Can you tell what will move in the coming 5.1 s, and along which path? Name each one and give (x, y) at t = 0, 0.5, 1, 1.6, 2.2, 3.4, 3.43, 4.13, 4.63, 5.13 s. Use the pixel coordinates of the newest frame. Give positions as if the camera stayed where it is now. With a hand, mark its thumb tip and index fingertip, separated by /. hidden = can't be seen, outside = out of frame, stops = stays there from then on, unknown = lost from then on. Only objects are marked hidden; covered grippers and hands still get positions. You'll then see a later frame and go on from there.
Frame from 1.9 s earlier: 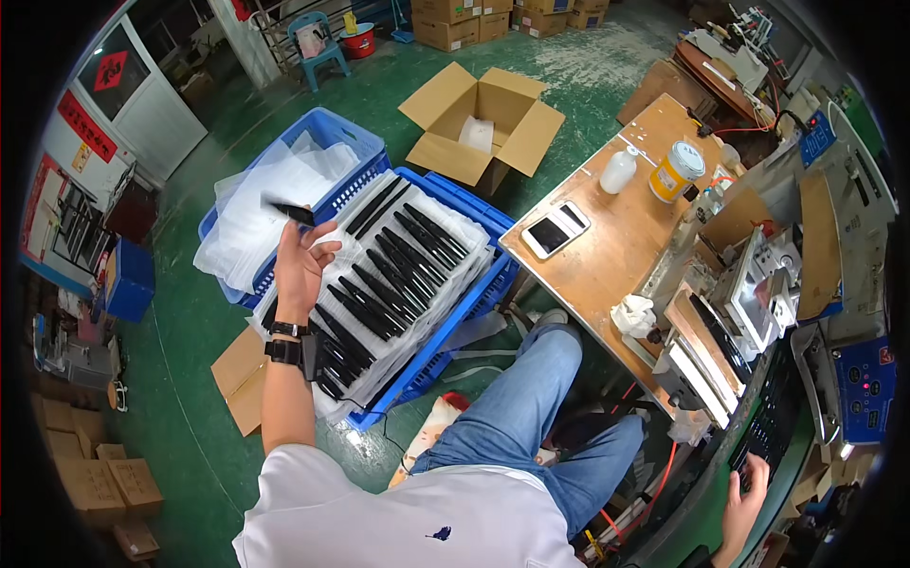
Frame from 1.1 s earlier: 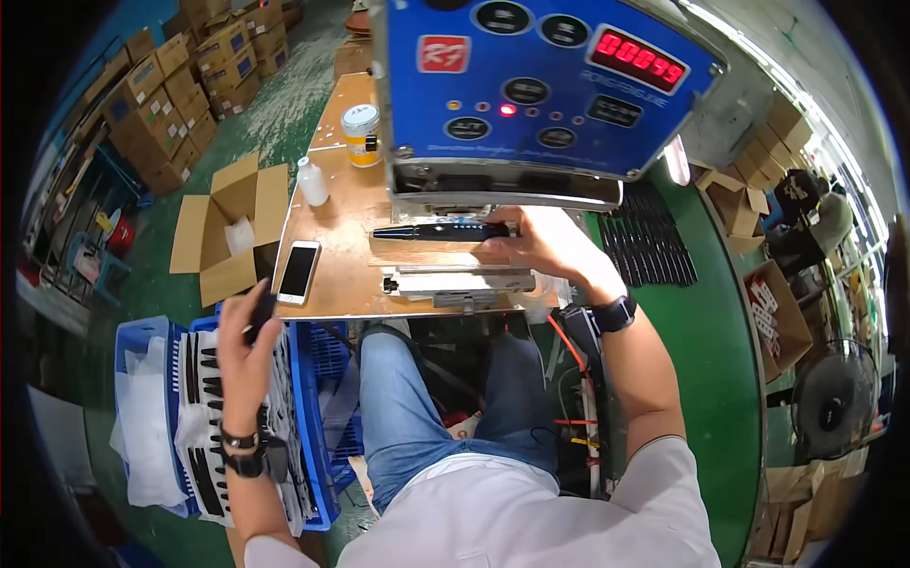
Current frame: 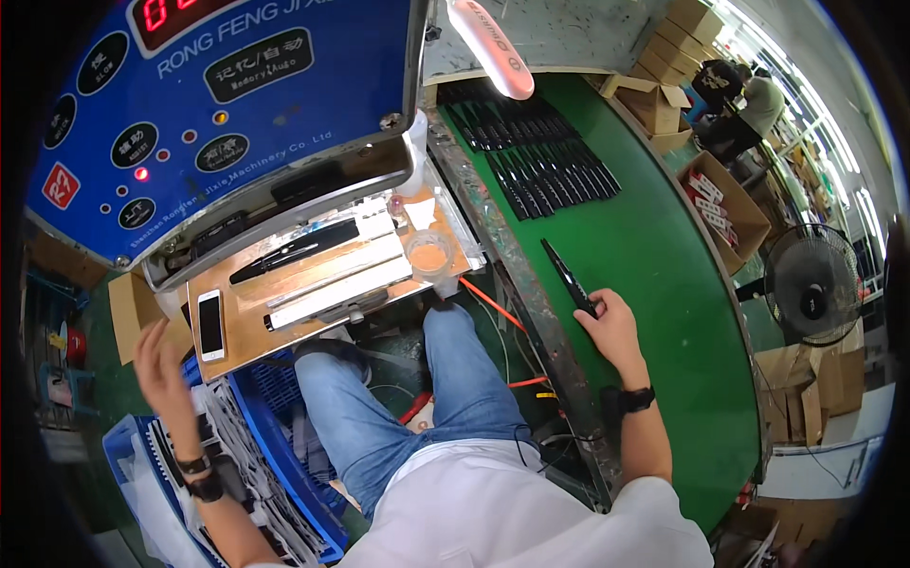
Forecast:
long black plastic shell: (569, 278) (576, 261) hidden hidden (523, 231) stops
long black plastic shell: (296, 250) (296, 250) (296, 250) (296, 248) (557, 221) (543, 248) (536, 245) (533, 223) stops
long black plastic shell: (181, 439) (181, 439) (176, 454) (282, 456) (383, 415) (328, 231) (330, 229) (302, 250) (314, 242) (432, 210)
long black plastic shell: (167, 456) (167, 456) (167, 456) (167, 456) (167, 456) (167, 456) (167, 456) (167, 456) (168, 452) (150, 469)
left hand: (167, 346)/(160, 324) (193, 458)/(192, 463) (173, 470)/(176, 473) (245, 446)/(220, 422) (382, 445)/(389, 426) (305, 265)/(299, 247) (307, 265)/(298, 246) (182, 474)/(182, 479) (183, 471)/(182, 478) (167, 486)/(165, 481)
right hand: (580, 315)/(595, 301) (596, 286)/(610, 272) (530, 250)/(531, 235) (364, 239)/(361, 205) (578, 262)/(587, 251) (564, 280)/(561, 260) (561, 279)/(557, 260) (512, 291)/(505, 268) (362, 236)/(361, 209) (479, 237)/(481, 206)

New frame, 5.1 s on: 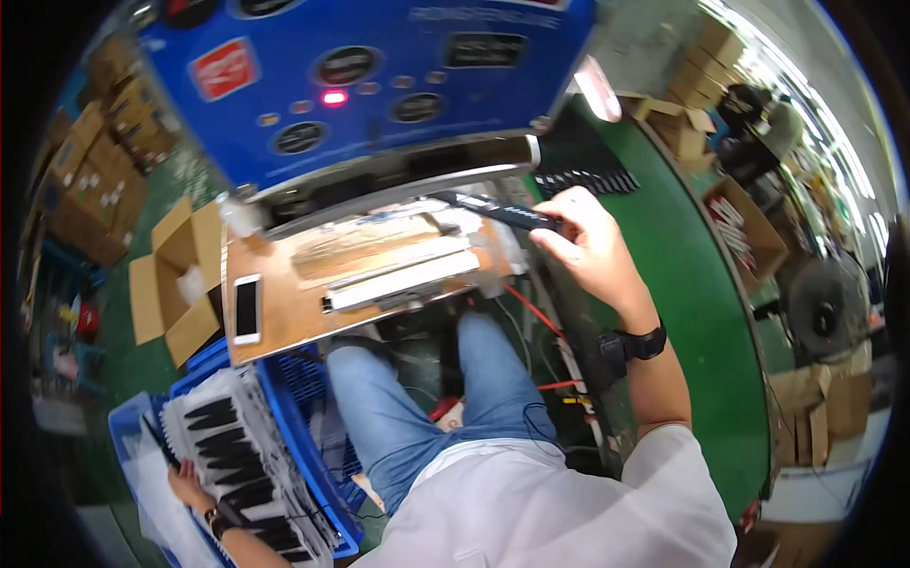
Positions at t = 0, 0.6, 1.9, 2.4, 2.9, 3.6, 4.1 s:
long black plastic shell: (498, 212) (595, 235) (586, 215) stops
long black plastic shell: (161, 444) (188, 327) (355, 241) (355, 241) (381, 223) (625, 241) (595, 206)
long black plastic shell: (210, 409) hidden (221, 404) (209, 407) (290, 270) (348, 241) (348, 241)
left hand: (175, 464)/(174, 459) (202, 346)/(186, 325) (211, 415)/(205, 397) (204, 424)/(197, 413) (275, 302)/(265, 276) (200, 357)/(193, 337) (202, 449)/(196, 432)
right hand: (541, 240)/(544, 212) (612, 273)/(618, 260) (643, 256)/(646, 234) (547, 247)/(538, 220) (454, 226)/(447, 197) (632, 272)/(640, 271) (620, 245)/(623, 230)

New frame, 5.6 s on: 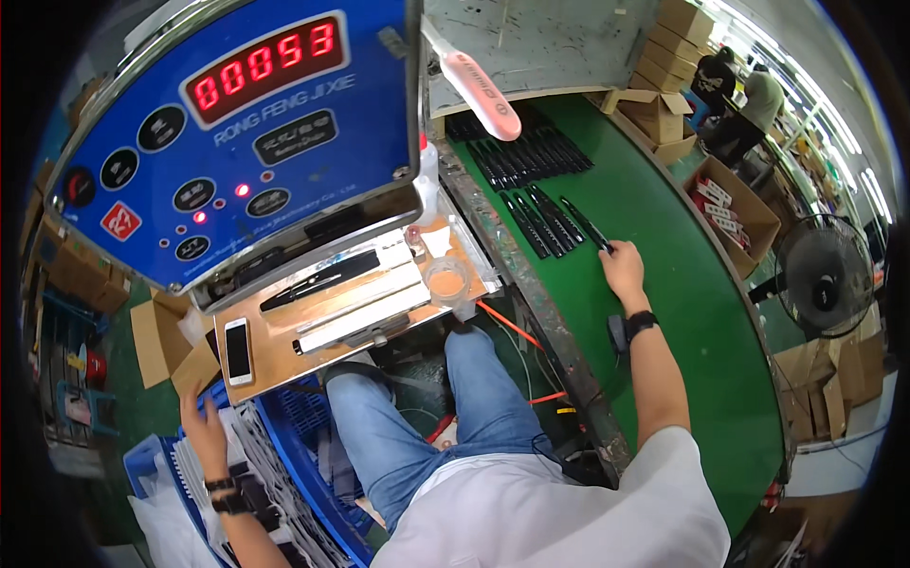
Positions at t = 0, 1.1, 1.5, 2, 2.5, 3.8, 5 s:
long black plastic shell: (587, 226) (549, 194) stops
long black plastic shell: (321, 280) (338, 269) (391, 270) (596, 217) (558, 180) stops
long black plastic shell: hidden (240, 476) (230, 479) (210, 466) (186, 468) (406, 223) (388, 248)
long black plastic shell: hidden hidden hidden hidden hidden (222, 461) (275, 302)
left hand: (208, 403)/(200, 384) (232, 496)/(227, 490) (227, 497)/(220, 488) (210, 482)/(204, 476) (197, 463)/(185, 457) (218, 473)/(208, 469) (254, 337)/(241, 315)
right hand: (607, 253)/(613, 247) (390, 263)/(380, 234) (464, 260)/(456, 230) (607, 240)/(615, 237) (590, 239)/(605, 215) (603, 243)/(616, 218) (416, 258)/(411, 223)

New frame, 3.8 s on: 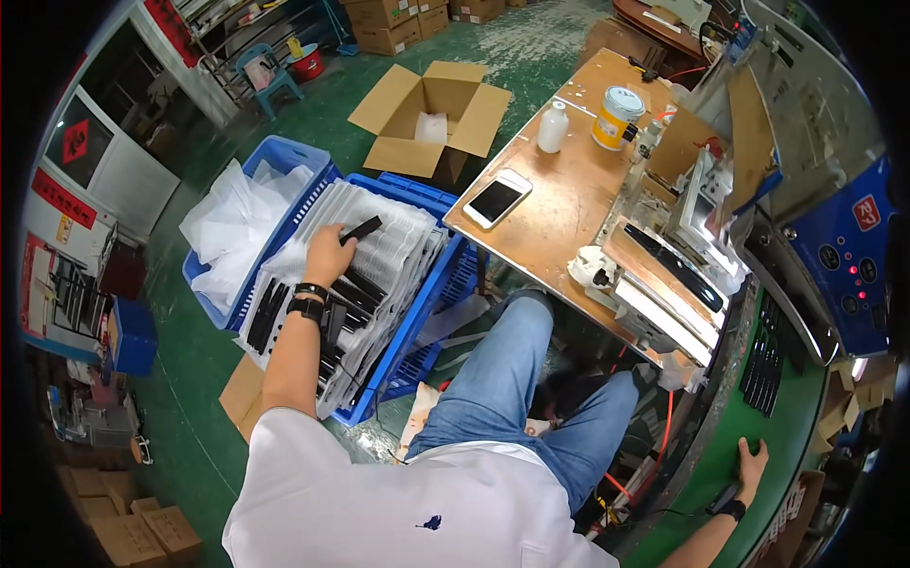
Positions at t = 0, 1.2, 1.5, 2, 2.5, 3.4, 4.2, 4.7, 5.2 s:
long black plastic shell: (674, 267) (658, 271) (773, 393) (767, 384) hidden hidden (780, 368) hidden hidden
long black plastic shell: (358, 231) (598, 218) (653, 257) (643, 252) (643, 252) (667, 255) (775, 414) hidden hidden
long black plastic shell: hidden hidden hidden hidden (345, 279) (522, 223) (661, 260) stops
long black plastic shell: hidden hidden hidden hidden hidden hidden hidden (338, 294) (356, 227)
left hand: (350, 237)/(344, 225) (597, 233)/(608, 206) (663, 286)/(690, 263) (335, 256)/(354, 235) (329, 279)/(343, 262) (508, 243)/(521, 217) (425, 227)/(437, 209) (330, 295)/(340, 280) (356, 256)/(357, 238)
right hand: (744, 442)/(764, 438) (724, 333)/(743, 310) (770, 423)/(776, 423) (766, 417)/(772, 415) (775, 374)/(784, 359) (706, 311)/(720, 288) (767, 435)/(768, 441) (783, 400)/(794, 392) (724, 332)/(734, 310)

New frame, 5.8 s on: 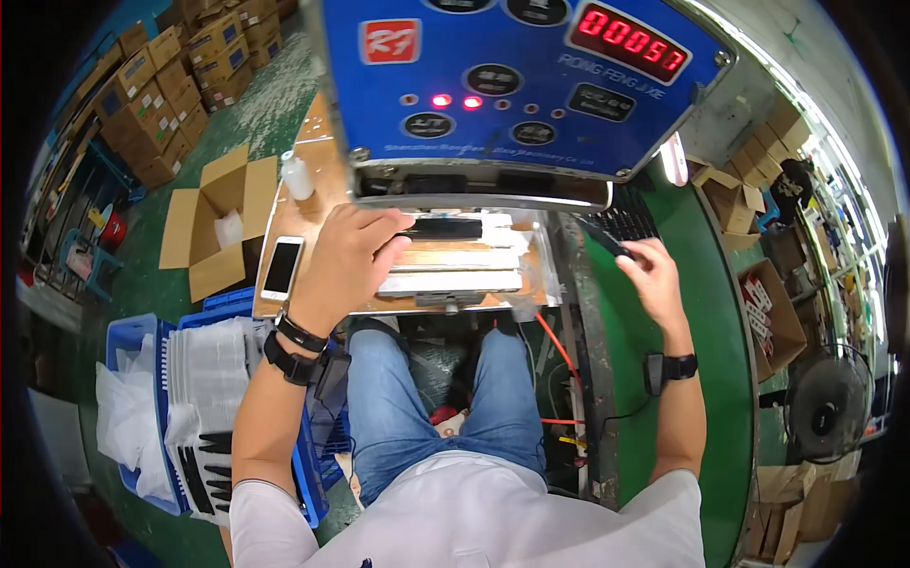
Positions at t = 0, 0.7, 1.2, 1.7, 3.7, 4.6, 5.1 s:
long black plastic shell: (604, 239) (659, 229) hidden hidden hidden hidden hidden
long black plastic shell: (419, 227) (421, 231) (421, 231) (427, 227) hidden (601, 247) (601, 247)
long black plastic shell: hidden hidden (233, 443) (217, 331) (424, 229) (648, 276) (622, 260)
long black plastic shell: hidden hidden hidden (225, 437) (196, 412) (422, 229) (445, 219)
left hand: (398, 248)/(402, 220) (218, 453)/(213, 429) (223, 454)/(219, 438) (222, 353)/(211, 332) (201, 433)/(191, 417) (413, 259)/(423, 224) (226, 443)/(227, 420)
right hand: (619, 260)/(622, 247) (673, 252)/(680, 246) (619, 218)/(615, 208) (476, 244)/(481, 215) (523, 238)/(527, 214) (652, 306)/(660, 306) (640, 292)/(644, 276)

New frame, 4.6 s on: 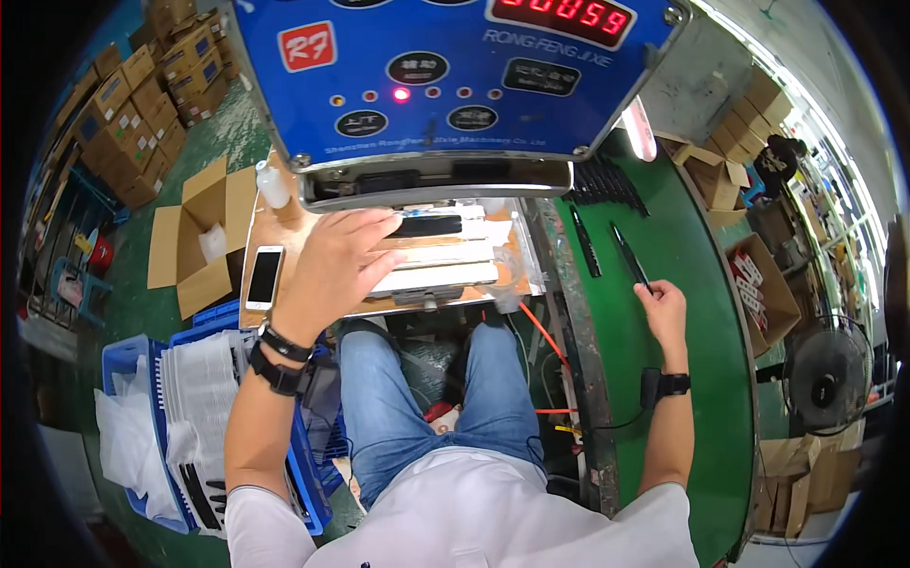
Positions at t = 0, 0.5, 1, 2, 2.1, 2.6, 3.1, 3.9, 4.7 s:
long black plastic shell: (633, 260) (608, 246) hidden hidden hidden (600, 229) stops
long black plastic shell: (401, 227) (424, 216) (424, 216) (480, 209) (557, 218) (630, 257) (603, 229) stops
long black plastic shell: hidden hidden (248, 488) (345, 240) (370, 232) (399, 228) (421, 217) (421, 217) (405, 227)
long black plastic shell: hidden hidden hidden hidden hidden hidden hidden (248, 504) (222, 451)
left hand: (393, 257)/(400, 222) (225, 454)/(224, 431) (229, 498)/(227, 485) (327, 262)/(319, 240) (348, 252)/(344, 227) (399, 246)/(403, 212) (223, 455)/(217, 428) (232, 508)/(230, 497) (203, 467)/(200, 457)
right hand: (639, 290)/(647, 290) (626, 277)/(630, 261) (574, 233)/(572, 218) (519, 224)/(521, 198) (575, 234)/(578, 217) (640, 283)/(648, 280) (630, 253)/(634, 232) (568, 239)/(564, 225) (463, 235)/(461, 209)

